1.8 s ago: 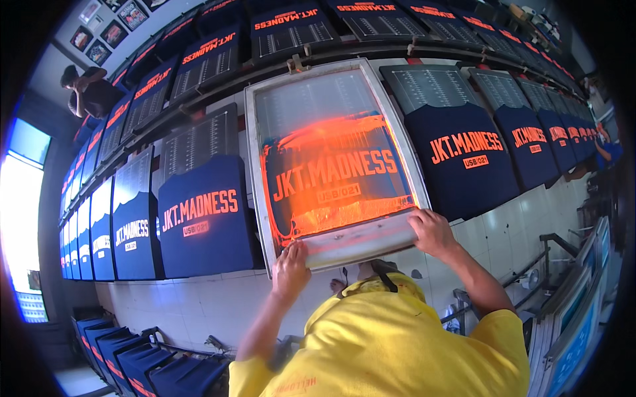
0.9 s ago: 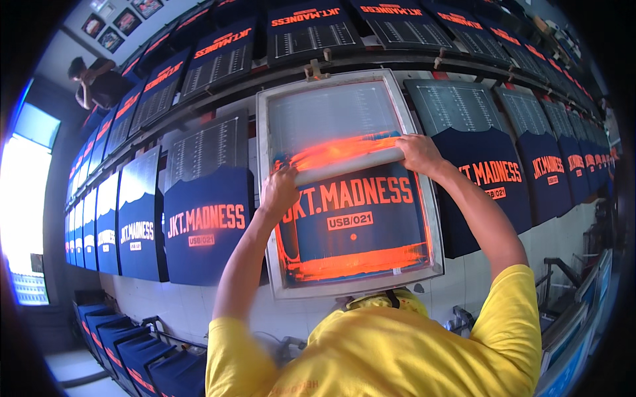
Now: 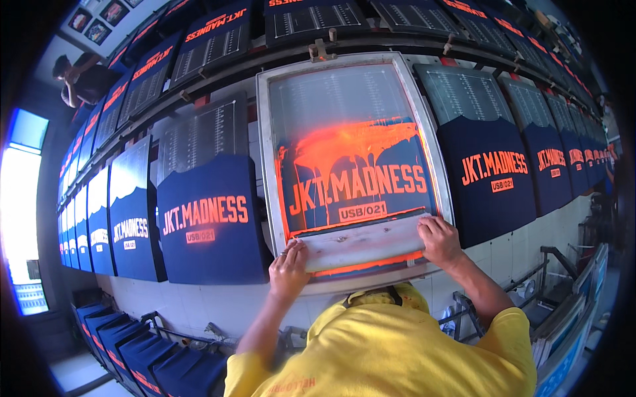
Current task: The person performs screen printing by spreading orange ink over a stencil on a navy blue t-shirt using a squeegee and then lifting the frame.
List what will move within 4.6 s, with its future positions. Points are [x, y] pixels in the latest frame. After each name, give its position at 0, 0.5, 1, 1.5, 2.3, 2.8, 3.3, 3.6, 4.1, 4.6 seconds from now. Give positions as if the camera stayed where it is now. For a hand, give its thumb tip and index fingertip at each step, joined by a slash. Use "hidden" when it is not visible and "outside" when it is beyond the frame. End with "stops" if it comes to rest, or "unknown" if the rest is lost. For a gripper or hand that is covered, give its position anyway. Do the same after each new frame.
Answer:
screen printing frame with orange-inked stencil: [353, 169] [353, 169] [353, 169] [353, 169] [356, 164] [356, 163] [355, 163] [346, 166] [238, 197] [211, 207]
long metal squeegee: [362, 245] [347, 163] [345, 146] [366, 263] [363, 265] [365, 265] [366, 262] [361, 271] [256, 292] [227, 289]
left hand: [297, 260]/[302, 246] [283, 181]/[290, 167] [273, 167]/[277, 156] [303, 277]/[308, 262] [279, 257]/[275, 251] [274, 257]/[278, 257] [273, 257]/[277, 256] [265, 262]/[268, 260] [181, 273]/[188, 272] [173, 271]/[175, 269]
right hand: [426, 235]/[422, 228] [410, 156]/[407, 149] [420, 139]/[417, 133] [425, 254]/[425, 248] [451, 214]/[451, 210] [449, 208]/[449, 209] [450, 204]/[444, 212] [454, 210]/[450, 222] [346, 242]/[346, 247] [295, 251]/[299, 253]

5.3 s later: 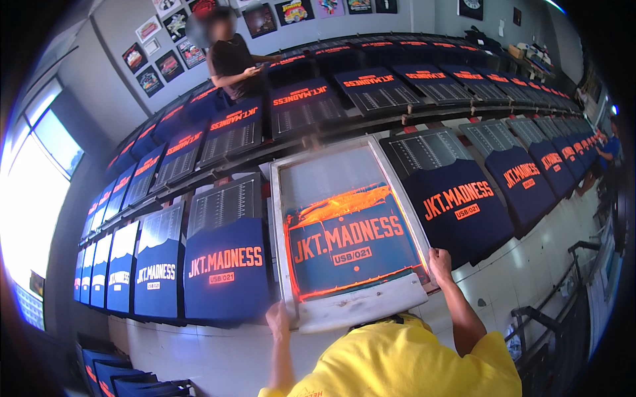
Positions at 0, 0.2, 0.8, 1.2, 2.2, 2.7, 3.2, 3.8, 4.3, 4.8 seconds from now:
long metal squeegee: [362, 303] [363, 298] [360, 297] [360, 297] [357, 301] [355, 303] [354, 300] [356, 285] [338, 210] [336, 216]
left hand: [281, 300]/[285, 309] [282, 298]/[287, 304] [281, 297]/[284, 299] [281, 297]/[283, 299] [279, 297]/[280, 301] [275, 297]/[280, 306] [274, 300]/[279, 306] [352, 308]/[364, 312] [355, 310]/[360, 327] [357, 313]/[361, 328]
right hand: [431, 248]/[432, 256] [431, 244]/[430, 253] [428, 243]/[429, 252] [428, 245]/[428, 253] [422, 247]/[419, 255] [419, 247]/[417, 248] [394, 281]/[392, 264] [372, 287]/[367, 276] [353, 214]/[350, 203] [350, 217]/[347, 210]

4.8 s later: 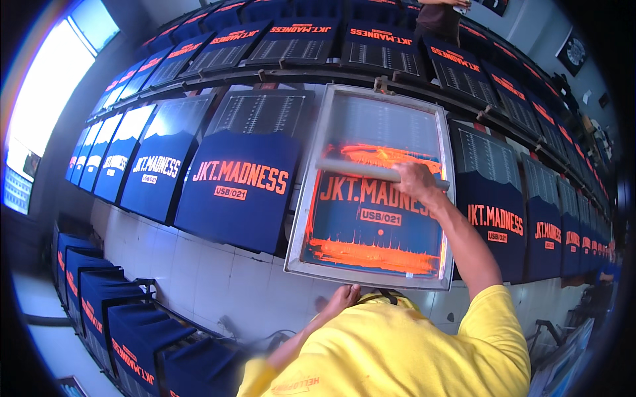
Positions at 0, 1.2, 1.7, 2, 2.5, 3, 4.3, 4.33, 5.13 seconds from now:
long metal squeegee: [382, 174] [394, 170] [379, 256] [383, 243] [381, 249] [379, 260] stops
left hand: [358, 284]/[354, 299] [355, 284]/[352, 298] [356, 282]/[352, 295] [354, 279]/[355, 287] [351, 284]/[350, 284] [350, 284]/[354, 288] [326, 255]/[333, 244] stops
right hand: [395, 182]/[396, 174] [409, 176]/[410, 170] [399, 262]/[396, 253] [400, 256]/[403, 244] [400, 259]/[399, 253] [396, 266]/[397, 261] [429, 268]/[427, 262] stops

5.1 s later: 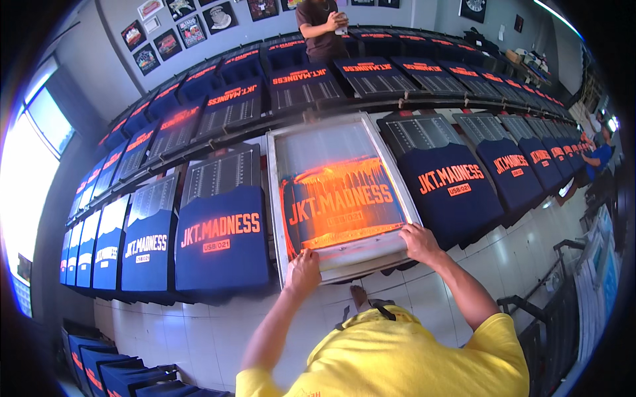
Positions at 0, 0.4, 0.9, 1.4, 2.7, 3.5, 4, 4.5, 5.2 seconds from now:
long metal squeegee: [358, 253] [359, 255] [355, 230] [340, 183] [338, 219] [334, 173] [352, 259] [353, 265] [353, 270]
left hand: [312, 268]/[313, 260] [310, 270]/[312, 258] [307, 245]/[309, 238] [299, 198]/[302, 194] [290, 236]/[293, 223] [282, 190]/[286, 185] [302, 274]/[304, 264] [312, 285]/[305, 265] [277, 264]/[276, 269]
right hand: [409, 242]/[405, 238] [412, 248]/[406, 240] [403, 221]/[400, 217] [383, 171]/[381, 169] [387, 209]/[384, 206] [383, 164]/[381, 163] [402, 247]/[399, 243] [394, 264]/[400, 246] [420, 220]/[420, 220]

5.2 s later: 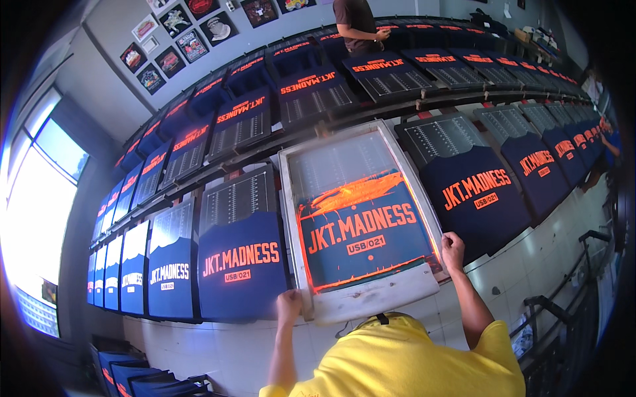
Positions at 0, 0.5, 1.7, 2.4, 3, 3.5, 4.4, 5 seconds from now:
long metal squeegee: [376, 294] [374, 297] [370, 310] [379, 307] [376, 300] [372, 301] [368, 305] [367, 308]
left hand: [298, 291]/[298, 295] [294, 294]/[298, 297] [275, 310]/[284, 318] [283, 309]/[286, 313] [282, 302]/[288, 312] [282, 306]/[281, 309] [276, 300]/[272, 305] [273, 306]/[267, 315]
right hand: [444, 236]/[444, 236] [442, 236]/[442, 238] [433, 240]/[431, 249] [443, 238]/[444, 248] [440, 233]/[440, 244] [438, 234]/[438, 245] [432, 235]/[429, 239] [432, 237]/[431, 231]

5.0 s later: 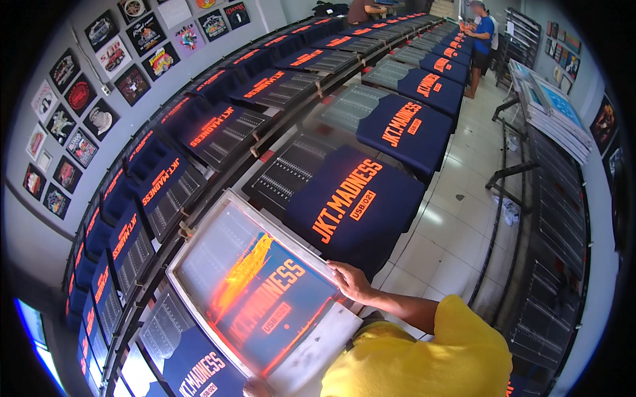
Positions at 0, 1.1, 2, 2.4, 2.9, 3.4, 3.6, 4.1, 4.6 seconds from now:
long metal squeegee: [315, 350] [300, 341] [242, 280] [283, 325] [259, 292] [267, 295] [290, 319] [297, 330] [317, 349]
left hand: [253, 377]/[255, 384] [318, 353]/[333, 350] [327, 353]/[340, 358] [322, 354]/[334, 359] [324, 354]/[337, 360] [323, 357]/[334, 362] stops
right hand: [334, 272]/[331, 265] [313, 331]/[305, 329] [252, 278]/[244, 273] [294, 315]/[288, 312] [271, 286]/[266, 282] [277, 287]/[271, 283] [301, 307]/[296, 307] [314, 324]/[307, 320] [331, 340]/[327, 339]

